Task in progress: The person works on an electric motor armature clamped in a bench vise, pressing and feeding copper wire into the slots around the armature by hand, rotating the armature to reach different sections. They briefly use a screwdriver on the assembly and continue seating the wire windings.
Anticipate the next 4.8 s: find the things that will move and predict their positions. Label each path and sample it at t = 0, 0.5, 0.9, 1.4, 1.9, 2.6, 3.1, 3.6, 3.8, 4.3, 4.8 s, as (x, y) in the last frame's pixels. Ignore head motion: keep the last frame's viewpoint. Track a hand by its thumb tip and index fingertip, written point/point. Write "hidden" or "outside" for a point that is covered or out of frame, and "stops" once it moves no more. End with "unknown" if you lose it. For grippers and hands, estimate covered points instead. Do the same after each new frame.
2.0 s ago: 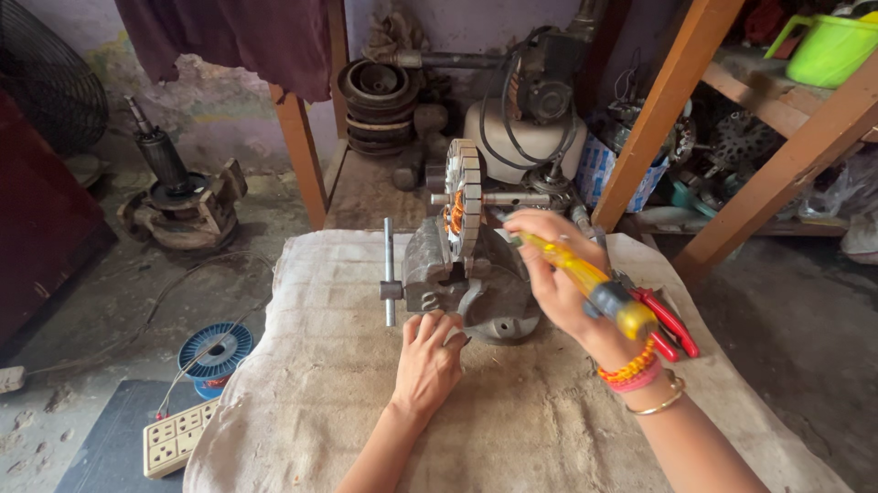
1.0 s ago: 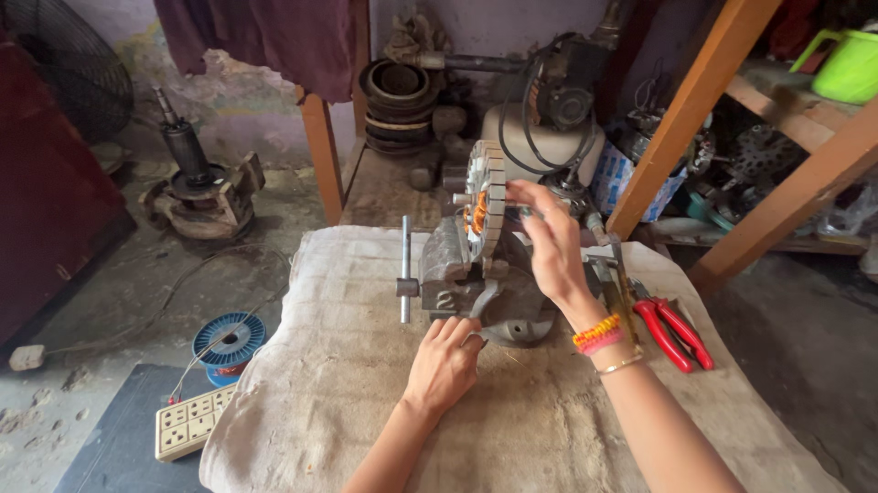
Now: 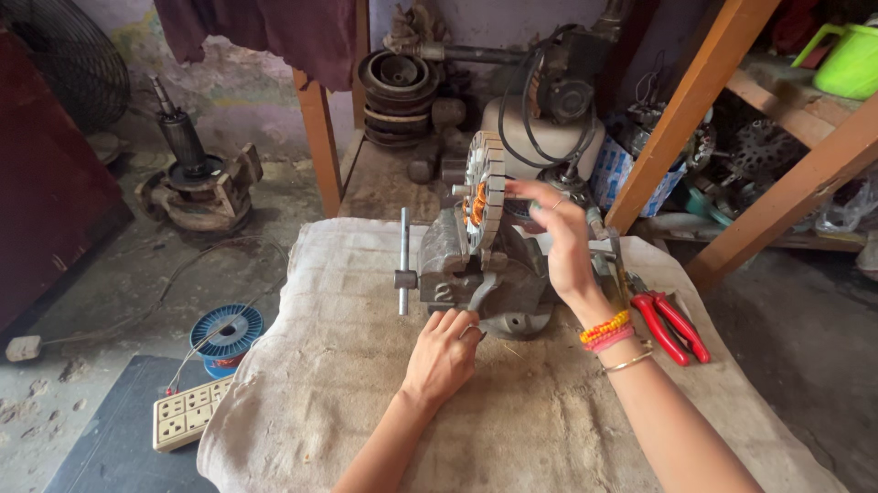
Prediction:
thin copper winding wire: (499, 200) (501, 198) (500, 196) (500, 192) (503, 221) (503, 238) (512, 226) (510, 214) (500, 184) (504, 190) (510, 225)
left hand: (471, 344)/(476, 338) (471, 352)/(476, 343) (470, 353)/(478, 342) (475, 363)/(482, 351) (509, 401)/(514, 385) (491, 204)/(464, 167) (483, 219)/(475, 221) (467, 200)/(458, 208) (455, 192)/(449, 199) (466, 191)/(452, 190) (473, 230)/(476, 178)
right hand: (538, 210)/(509, 181) (512, 191)/(503, 189) (506, 194)/(499, 184) (512, 189)/(499, 183) (517, 247)/(514, 227) (522, 254)/(517, 239) (542, 227)/(534, 218) (539, 216)/(530, 210) (518, 180)/(509, 172) (536, 198)/(521, 187) (539, 244)/(524, 234)

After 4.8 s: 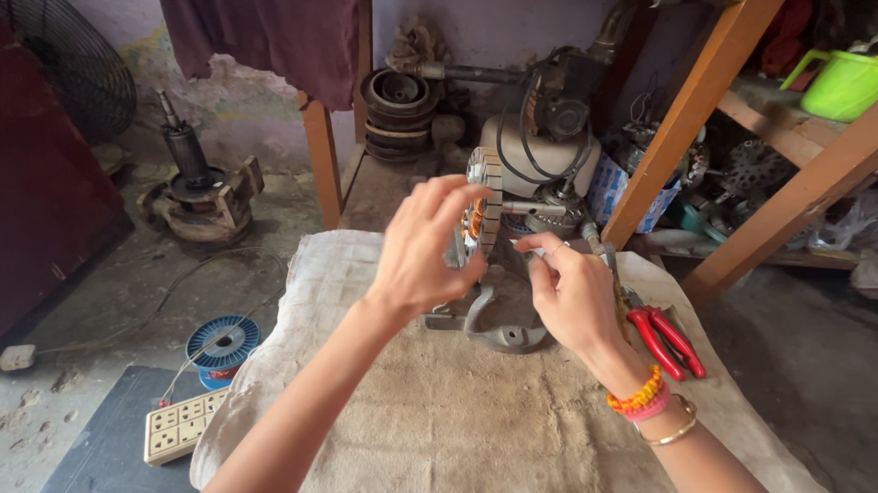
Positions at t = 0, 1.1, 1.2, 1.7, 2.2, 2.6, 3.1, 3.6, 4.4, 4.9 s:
thin copper winding wire: (508, 240) (500, 196) (500, 196) (514, 239) (492, 251) (493, 244) (506, 179) (506, 242) (474, 213) (488, 214)
left hand: (472, 244)/(475, 193) (463, 202)/(443, 193) (463, 202)/(443, 194) (449, 218)/(441, 179) (499, 216)/(483, 183) (474, 225)/(465, 219) (465, 200)/(450, 200) (472, 245)/(462, 196) (467, 224)/(461, 201) (481, 225)/(474, 218)
right hand: (536, 259)/(521, 249) (529, 196)/(513, 191) (531, 197)/(514, 191) (553, 247)/(534, 240) (513, 268)/(500, 255) (517, 252)/(504, 245) (534, 182)/(520, 180) (538, 253)/(522, 248) (492, 207)/(481, 203) (514, 207)/(502, 204)

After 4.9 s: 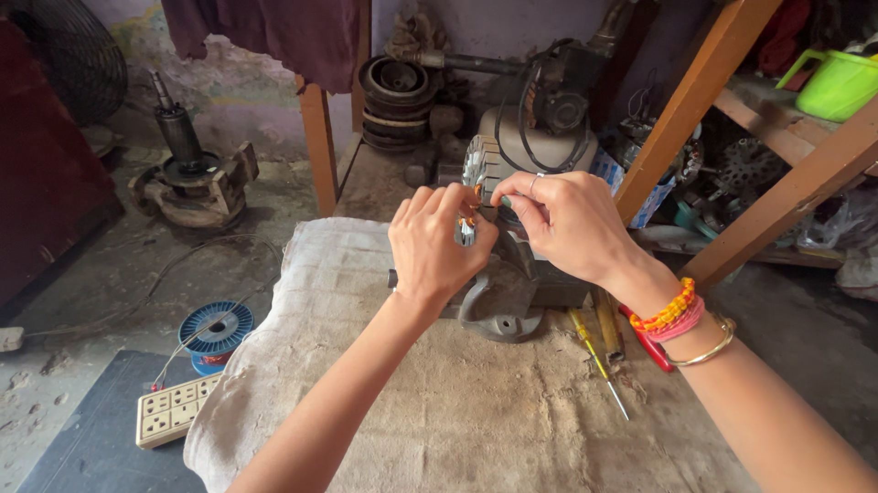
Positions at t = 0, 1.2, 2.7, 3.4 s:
thin copper winding wire: (484, 204) (498, 198) (510, 175) (501, 229)
left hand: (477, 215)/(471, 208) (487, 221)/(487, 197) (466, 187)/(444, 165) (508, 219)/(496, 188)
right hand: (511, 198)/(499, 195) (518, 196)/(507, 188) (545, 177)/(528, 174) (516, 239)/(505, 231)

